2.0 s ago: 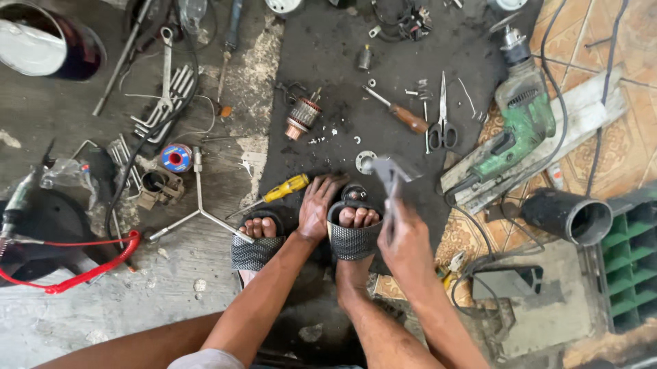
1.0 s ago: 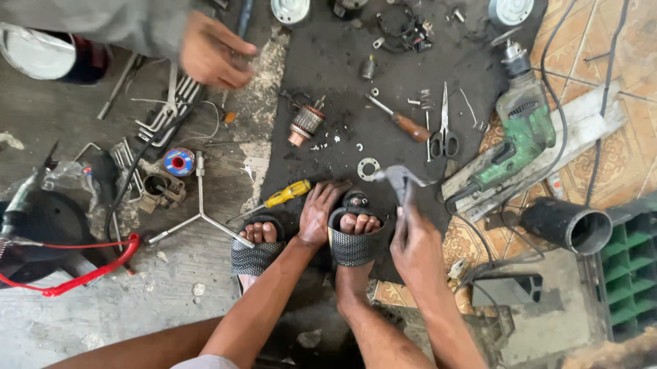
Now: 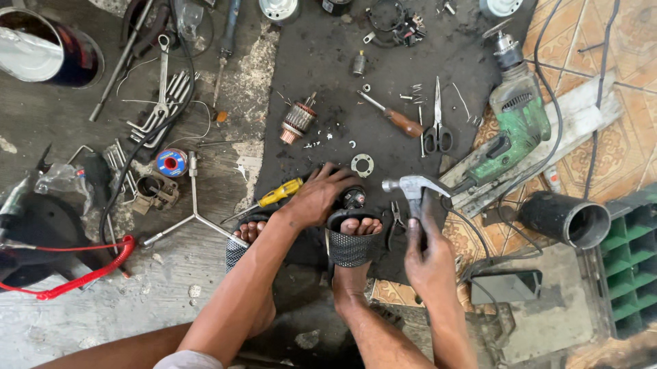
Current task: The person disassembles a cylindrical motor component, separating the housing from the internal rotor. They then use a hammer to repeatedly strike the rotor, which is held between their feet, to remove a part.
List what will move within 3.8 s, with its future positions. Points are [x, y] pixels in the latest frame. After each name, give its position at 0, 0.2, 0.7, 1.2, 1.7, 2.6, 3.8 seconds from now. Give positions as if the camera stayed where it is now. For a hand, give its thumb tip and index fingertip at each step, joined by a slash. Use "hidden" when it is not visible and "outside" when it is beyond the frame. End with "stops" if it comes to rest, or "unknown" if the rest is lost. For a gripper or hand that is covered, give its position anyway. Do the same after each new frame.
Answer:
claw hammer: [416, 202] [394, 203] [402, 198] [408, 195] [423, 182] [433, 182] [387, 189]
left hand: [339, 205]/[363, 185] [353, 218]/[356, 182] [346, 218]/[354, 191] [357, 223]/[355, 192] [352, 219]/[353, 192] stops
right hand: [412, 226]/[422, 197] [395, 226]/[394, 197] [405, 220]/[403, 192] [410, 220]/[407, 190] [421, 203]/[417, 177] [426, 198]/[423, 182] [402, 215]/[392, 199]

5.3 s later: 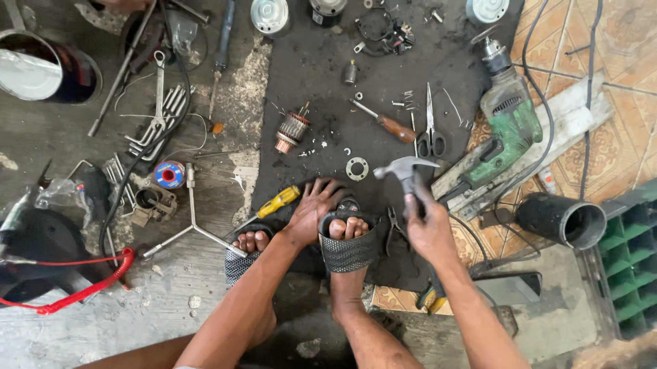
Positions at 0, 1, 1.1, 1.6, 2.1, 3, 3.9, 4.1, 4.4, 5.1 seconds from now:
claw hammer: [409, 183] [388, 211] [397, 207] [392, 208] [393, 207] [387, 211] [404, 197] [391, 203] [400, 201] [391, 206]
right hand: [408, 202]/[405, 178] [383, 232]/[380, 219] [389, 226]/[385, 219] [388, 234]/[382, 216] [393, 230]/[388, 219] [390, 230]/[385, 222] [401, 226]/[395, 218] [407, 222]/[400, 213] [398, 226]/[390, 215] [390, 226]/[383, 208]

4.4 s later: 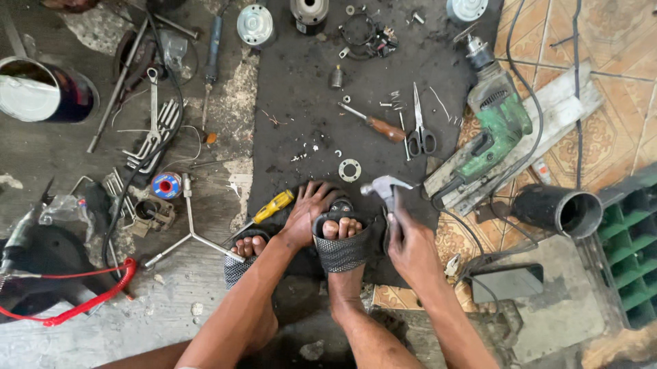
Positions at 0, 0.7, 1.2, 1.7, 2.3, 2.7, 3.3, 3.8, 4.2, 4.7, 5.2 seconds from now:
claw hammer: [390, 200] [382, 206] [385, 203] [378, 200] [388, 207] [394, 197] [372, 189] [389, 142] [360, 175] [356, 175] [389, 164]
right hand: [389, 225]/[382, 214] [382, 225]/[375, 208] [387, 234]/[386, 200] [382, 238]/[373, 201] [394, 229]/[398, 199] [404, 219]/[407, 190] [402, 180]/[399, 154] [387, 173]/[376, 160] [384, 178]/[372, 176] [372, 192]/[362, 193] [376, 207]/[368, 204]

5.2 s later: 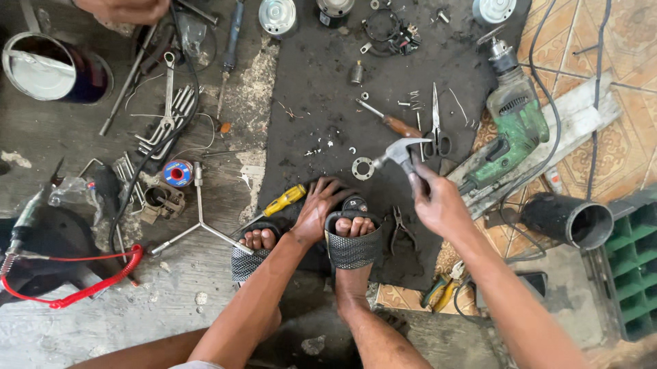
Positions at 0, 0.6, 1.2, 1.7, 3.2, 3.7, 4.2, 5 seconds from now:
claw hammer: [407, 165] [401, 179] [396, 202] [407, 199] [381, 200] [378, 200] [394, 185] [405, 186]
right hand: [391, 208]/[381, 203] [399, 216]/[392, 205] [399, 214]/[398, 197] [404, 220]/[398, 222] [387, 228]/[382, 217] [380, 228]/[373, 212] [390, 213]/[386, 190] [403, 213]/[403, 184]

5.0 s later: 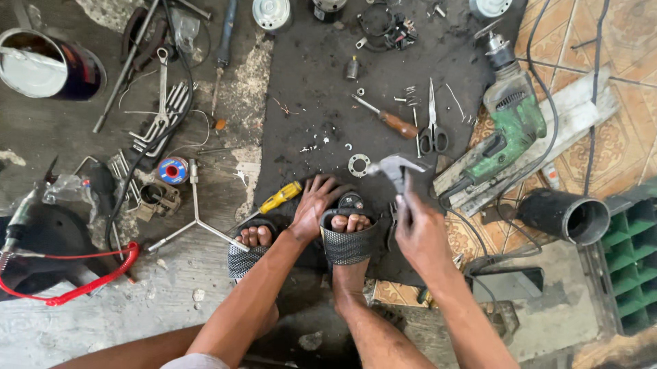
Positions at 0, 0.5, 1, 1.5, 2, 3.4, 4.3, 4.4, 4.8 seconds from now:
claw hammer: [400, 181] [412, 185] [416, 193] [402, 207] [421, 217] [419, 223] [405, 189] [428, 172] [393, 187]
cylindrical motor part with black cap: [351, 202] [350, 200] [348, 200] [348, 201] [360, 181] [357, 190] [357, 201] stops
left hand: [350, 222]/[350, 193] [347, 220]/[351, 190] [345, 218]/[348, 190] [347, 221]/[350, 187] [366, 189]/[379, 160] [340, 205]/[374, 179] [355, 215]/[368, 188] stops
right hand: [399, 208]/[399, 179] [392, 224]/[384, 205] [415, 218]/[410, 197] [402, 229]/[397, 214] [416, 238]/[432, 214] [417, 241]/[432, 218] [426, 190]/[426, 171] [429, 188]/[431, 168] [428, 184]/[429, 165]

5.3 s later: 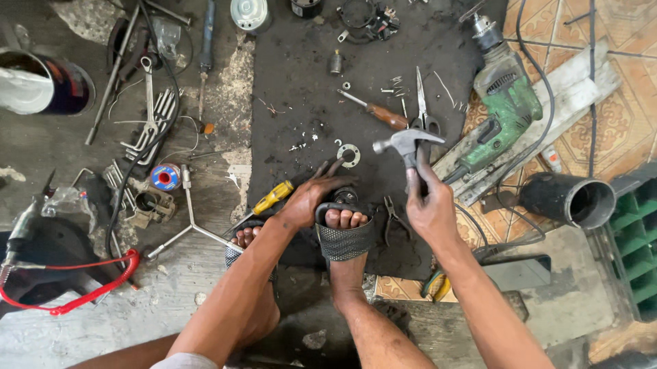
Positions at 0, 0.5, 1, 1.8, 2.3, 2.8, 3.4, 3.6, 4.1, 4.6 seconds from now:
claw hammer: [410, 158] [392, 160] [384, 191] [382, 199] [388, 202] [385, 206] [381, 206] [379, 209] [375, 209] [387, 209]
right hand: [410, 172]/[412, 150] [393, 188]/[389, 169] [388, 210]/[385, 190] [380, 223]/[374, 213] [384, 224]/[382, 201] [377, 229]/[373, 222] [378, 229]/[384, 201] [377, 235]/[379, 208] [371, 230]/[379, 206] [378, 231]/[394, 206]

